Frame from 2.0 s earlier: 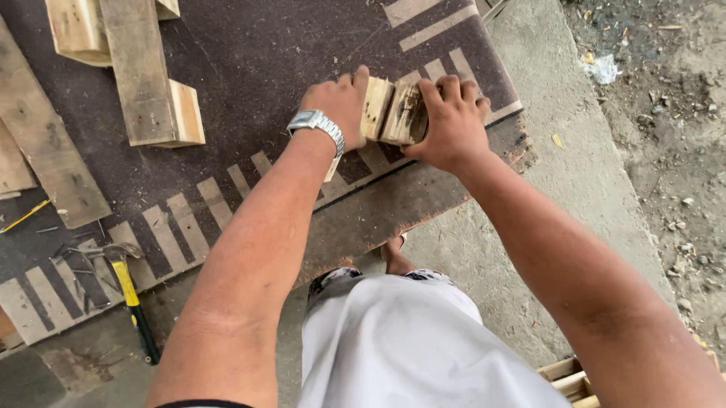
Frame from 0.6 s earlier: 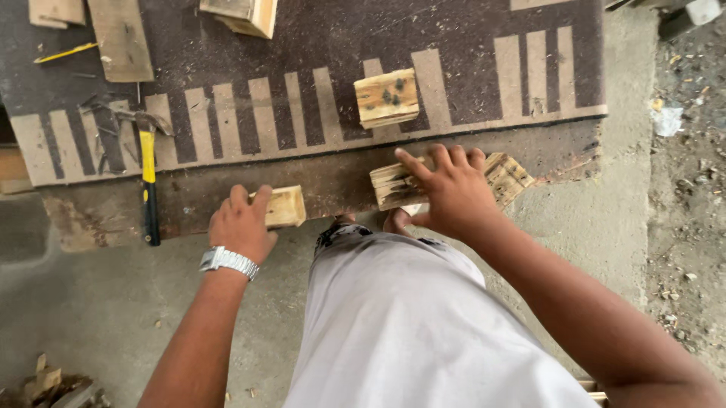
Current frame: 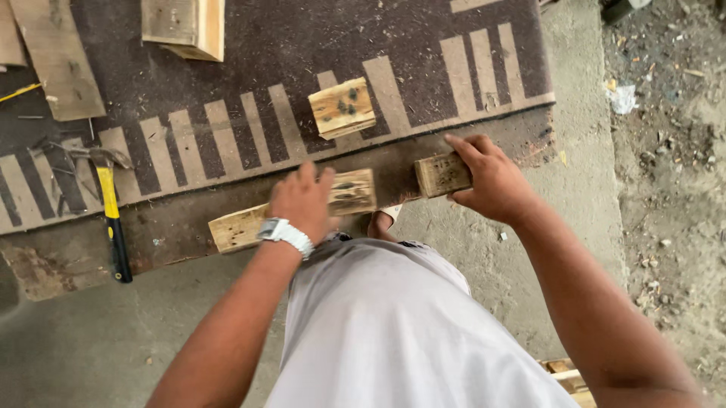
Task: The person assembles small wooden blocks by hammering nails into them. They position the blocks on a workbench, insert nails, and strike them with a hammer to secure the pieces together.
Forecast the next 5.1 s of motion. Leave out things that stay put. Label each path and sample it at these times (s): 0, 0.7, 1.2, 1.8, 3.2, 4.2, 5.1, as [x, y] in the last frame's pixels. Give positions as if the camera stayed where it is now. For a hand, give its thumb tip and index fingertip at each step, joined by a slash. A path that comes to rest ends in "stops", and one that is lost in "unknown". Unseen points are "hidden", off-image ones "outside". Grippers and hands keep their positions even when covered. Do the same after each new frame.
weathered brown wooden block: [444, 175] [405, 184] [422, 182] [465, 166] stops
grey-brown plank with nail holes: [59, 57] [59, 57] [59, 57] [59, 57] outside outside outside
left hand: [342, 225]/[328, 170] [343, 228]/[335, 176] [337, 230]/[329, 178] [222, 190]/[210, 169] [2, 92]/outside outside outside
right hand: [453, 201]/[449, 141] [420, 201]/[407, 158] [439, 203]/[425, 156] [355, 209]/[349, 169] [210, 257]/[221, 231] [265, 264]/[275, 244] [248, 259]/[260, 239]

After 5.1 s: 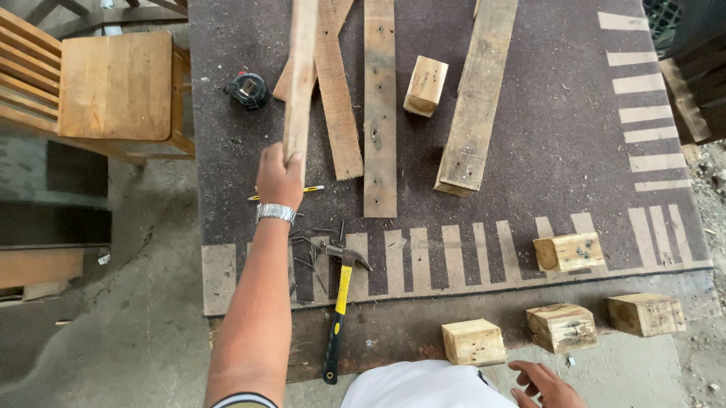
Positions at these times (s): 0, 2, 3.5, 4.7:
pale wooden plank: [301, 79] [382, 157] stops
orange-brown plank with split end: [286, 77] [246, 8] [556, 334] [578, 328]
left hand: [299, 155]/[291, 152] [199, 61]/[205, 71] [438, 375]/[436, 371] [714, 363]/[715, 308]
right hand: [515, 388]/[514, 367] [497, 370]/[501, 338] outside/[721, 325] [698, 352]/[707, 310]

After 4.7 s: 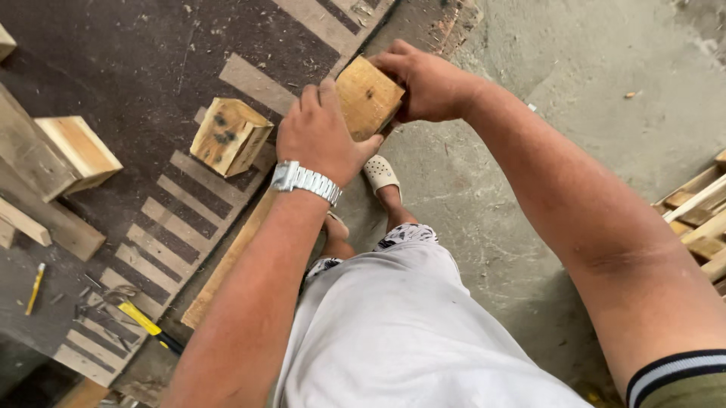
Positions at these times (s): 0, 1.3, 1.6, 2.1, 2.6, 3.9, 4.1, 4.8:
orange-brown plank with split end: [272, 204] [265, 212] [286, 221] stops
claw hammer with yellow and black handle: [145, 322] [145, 322] [145, 322] [157, 327] [163, 344] [528, 178] [524, 172] [492, 127]
small metal nail: hidden hidden hidden hidden hidden [367, 134] [369, 108] [391, 100]
left hand: [379, 141]/[328, 79] [379, 132]/[303, 70] [182, 243]/[175, 221] [166, 341]/[156, 350] outside/[149, 388] [360, 133]/[356, 128] [374, 106]/[371, 100] [395, 103]/[387, 96]
right hand: [391, 125]/[366, 65] [398, 113]/[370, 48] [461, 137]/[457, 127] [410, 254]/[407, 233] outside/[121, 381] [523, 195]/[518, 188] [524, 192]/[515, 180] [505, 155]/[507, 141]

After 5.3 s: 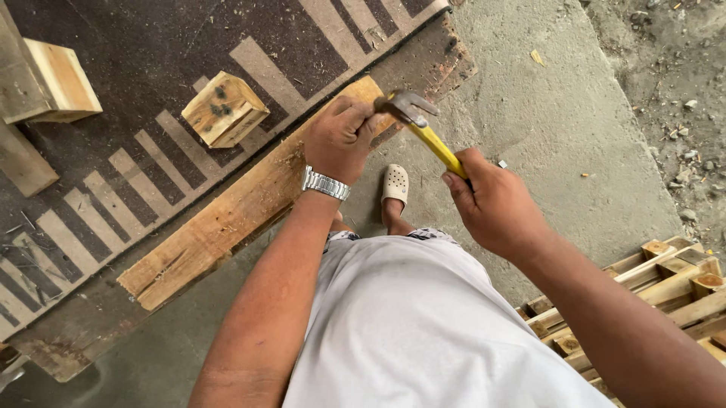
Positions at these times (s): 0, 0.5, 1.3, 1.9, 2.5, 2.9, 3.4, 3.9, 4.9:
orange-brown plank with split end: [255, 193] [255, 193] [264, 174] [263, 168] [271, 163] [275, 163] [279, 172] [281, 176] [213, 197]
claw hammer with yellow and black handle: [447, 156] [467, 153] [442, 136] [432, 129] [432, 127] [434, 129] [447, 136] [445, 142] [541, 142]
left hand: [380, 114]/[376, 109] [387, 122]/[372, 108] [369, 142]/[343, 78] [368, 142]/[344, 76] [367, 142]/[344, 77] [371, 147]/[343, 78] [376, 142]/[343, 76] [373, 142]/[341, 80] [393, 135]/[347, 78]
right hand: [448, 179]/[460, 178] [467, 181]/[476, 182] [449, 154]/[435, 157] [438, 143]/[422, 147] [440, 141]/[424, 148] [441, 146]/[426, 148] [451, 166]/[443, 154] [452, 174]/[442, 163] [483, 170]/[495, 161]

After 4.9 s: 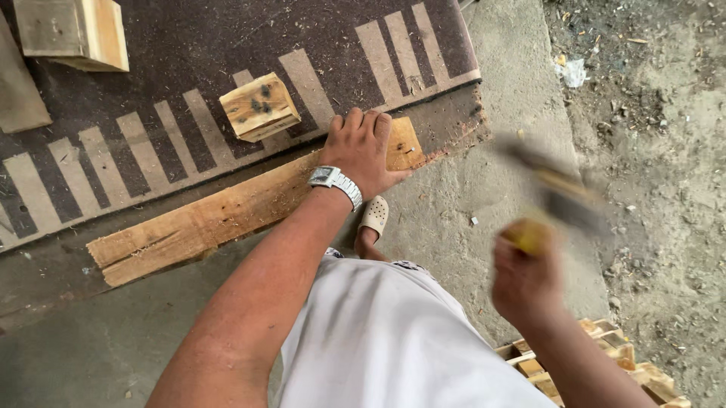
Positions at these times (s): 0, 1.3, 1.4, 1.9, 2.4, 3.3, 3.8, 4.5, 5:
claw hammer with yellow and black handle: [535, 221] [452, 201] [466, 192] [504, 226] [442, 192] [438, 194] [442, 200] [444, 204] [429, 203]
small metal nail: hidden hidden hidden hidden hidden hidden [367, 178] [373, 150] [369, 154]
left hand: [408, 180]/[381, 119] [405, 179]/[381, 120] [403, 180]/[378, 122] [402, 174]/[380, 118] [384, 130]/[375, 90] [343, 208]/[352, 187] [363, 183]/[366, 177] [372, 154]/[371, 148] [372, 156]/[368, 154]
right hand: [483, 233]/[493, 227] [465, 228]/[475, 229] [474, 234]/[484, 229] [482, 224]/[494, 207] [450, 218]/[460, 218] [442, 219]/[450, 217] [443, 228]/[456, 227] [446, 235]/[460, 233] [435, 238]/[446, 231]

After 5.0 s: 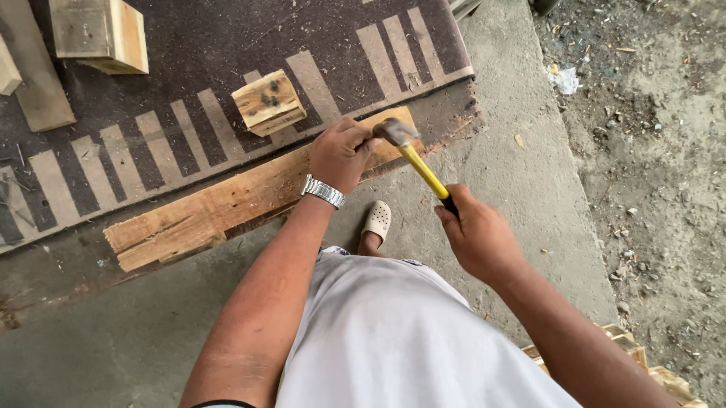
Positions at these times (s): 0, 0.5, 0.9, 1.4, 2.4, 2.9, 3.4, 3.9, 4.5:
claw hammer with yellow and black handle: [431, 179] [447, 184] [461, 210] [457, 206] [460, 101] [397, 87] [406, 90] [435, 174] [598, 160]
left hand: [376, 140]/[372, 138] [382, 155]/[369, 124] [371, 180]/[356, 122] [371, 177]/[354, 121] [374, 174]/[357, 120] [374, 181]/[357, 116] [374, 178]/[357, 117] [378, 178]/[361, 121] [380, 175]/[360, 119]
right hand: [438, 211]/[449, 206] [450, 216]/[456, 212] [463, 243]/[466, 240] [458, 240]/[463, 240] [488, 128]/[482, 119] [419, 91]/[403, 78] [437, 109]/[447, 109] [457, 213]/[465, 204] [523, 202]/[524, 194]

